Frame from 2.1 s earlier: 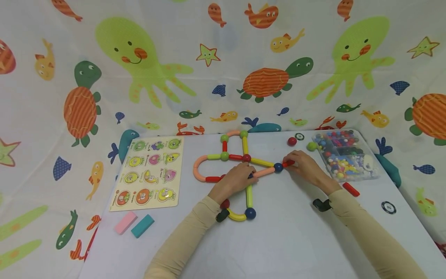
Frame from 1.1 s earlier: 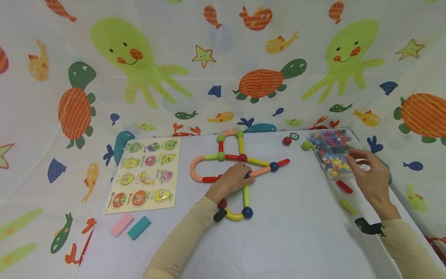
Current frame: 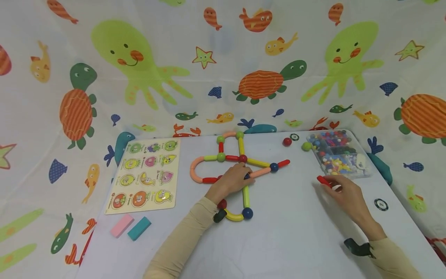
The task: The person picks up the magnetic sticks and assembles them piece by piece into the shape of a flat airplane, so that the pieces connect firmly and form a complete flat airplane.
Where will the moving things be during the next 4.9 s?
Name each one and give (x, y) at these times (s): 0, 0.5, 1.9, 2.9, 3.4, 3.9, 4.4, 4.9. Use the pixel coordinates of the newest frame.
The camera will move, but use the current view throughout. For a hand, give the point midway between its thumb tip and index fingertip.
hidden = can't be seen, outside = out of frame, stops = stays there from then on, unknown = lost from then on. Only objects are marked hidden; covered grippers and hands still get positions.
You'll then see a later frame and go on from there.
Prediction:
short red magnetic stick: (325, 181) (285, 170) (282, 174) stops
red magnetic ball: (287, 142) (287, 142) (287, 142) (288, 141) (293, 155) (291, 158) stops
right hand: (321, 183) (284, 172) (290, 149) (286, 141) (290, 155) (288, 159) (289, 157) (300, 144)

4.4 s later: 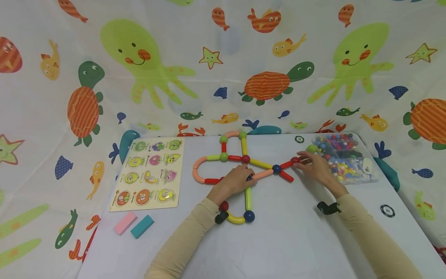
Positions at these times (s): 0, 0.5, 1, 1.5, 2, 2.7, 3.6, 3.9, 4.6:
green magnetic ball: (311, 149) (312, 148) (311, 147) (312, 147) (310, 165) (299, 182) stops
left hand: (252, 181) (252, 181) (252, 181) (252, 181) (252, 181) (252, 181) (286, 178) stops
right hand: (294, 159) (305, 146) (307, 147) (308, 146) (306, 164) (295, 181) (296, 180) (296, 181) (304, 178)

